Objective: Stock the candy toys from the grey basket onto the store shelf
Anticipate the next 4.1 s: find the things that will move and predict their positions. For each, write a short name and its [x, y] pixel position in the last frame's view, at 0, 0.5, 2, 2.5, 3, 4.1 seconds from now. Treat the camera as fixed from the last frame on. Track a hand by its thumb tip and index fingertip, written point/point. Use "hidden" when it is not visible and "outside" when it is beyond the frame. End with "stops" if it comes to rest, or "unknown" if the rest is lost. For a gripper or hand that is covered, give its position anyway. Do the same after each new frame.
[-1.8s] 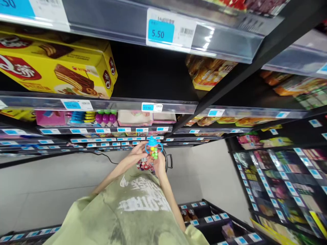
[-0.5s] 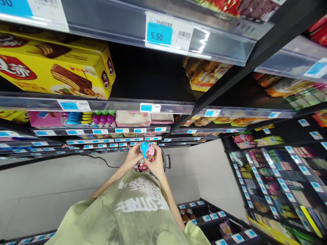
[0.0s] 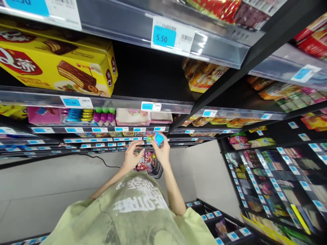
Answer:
blue-capped candy bottle toy: [157, 139] [155, 115] stops
left hand: [144, 151]/[144, 145] [138, 155]/[140, 155] [137, 181]/[139, 183] [145, 177]/[146, 177] [141, 175]/[143, 172] [141, 156]/[139, 153]
right hand: [152, 141]/[157, 133] [153, 115]/[156, 112] [144, 190]/[144, 187] unknown

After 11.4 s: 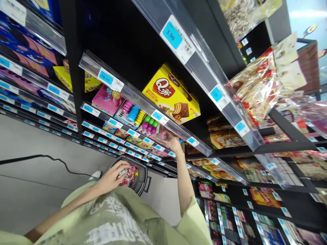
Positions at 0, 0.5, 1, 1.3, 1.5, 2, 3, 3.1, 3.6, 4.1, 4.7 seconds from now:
pink-capped candy bottle toy: hidden hidden hidden hidden hidden hidden [144, 170] [144, 170] [142, 171] [140, 171] [134, 195]
left hand: [124, 173]/[131, 168] [124, 172]/[131, 168] [124, 175]/[129, 172] [120, 178]/[124, 178] [119, 179]/[119, 182] [138, 183]/[135, 186] [139, 182]/[139, 184] [140, 178]/[140, 180] [140, 171]/[140, 170] [138, 172]/[138, 172] [130, 194]/[130, 193]

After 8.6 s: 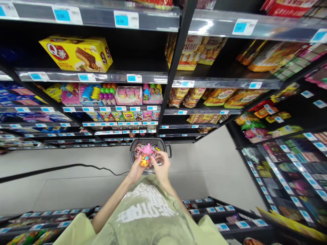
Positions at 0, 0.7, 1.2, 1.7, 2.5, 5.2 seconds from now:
pink-capped candy bottle toy: [146, 155] [147, 162] [148, 160] [148, 156] [147, 152] [152, 93]
left hand: [143, 155]/[150, 157] [143, 161]/[147, 163] [145, 163]/[146, 157] [146, 158]/[148, 152] [144, 157]/[143, 152] [125, 162]/[127, 159]
right hand: [152, 158]/[154, 153] [150, 164]/[151, 150] [146, 164]/[152, 150] [147, 158]/[154, 150] [148, 157]/[150, 149] [148, 96]/[151, 89]

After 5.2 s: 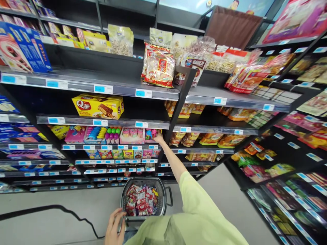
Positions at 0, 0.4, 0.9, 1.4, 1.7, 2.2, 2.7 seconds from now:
yellow-capped candy bottle toy: [155, 192] [155, 192] [155, 192] [155, 192] [155, 192] [155, 195] [155, 199]
left hand: [123, 221]/[126, 216] [127, 234]/[131, 230] [134, 235]/[136, 234] [140, 219]/[142, 219] [136, 222]/[138, 222] [137, 224]/[137, 226] [138, 225]/[139, 226]
right hand: [153, 137]/[155, 131] [158, 164]/[158, 159] [164, 218]/[163, 216] [160, 213]/[159, 210] [155, 208]/[155, 205] unknown

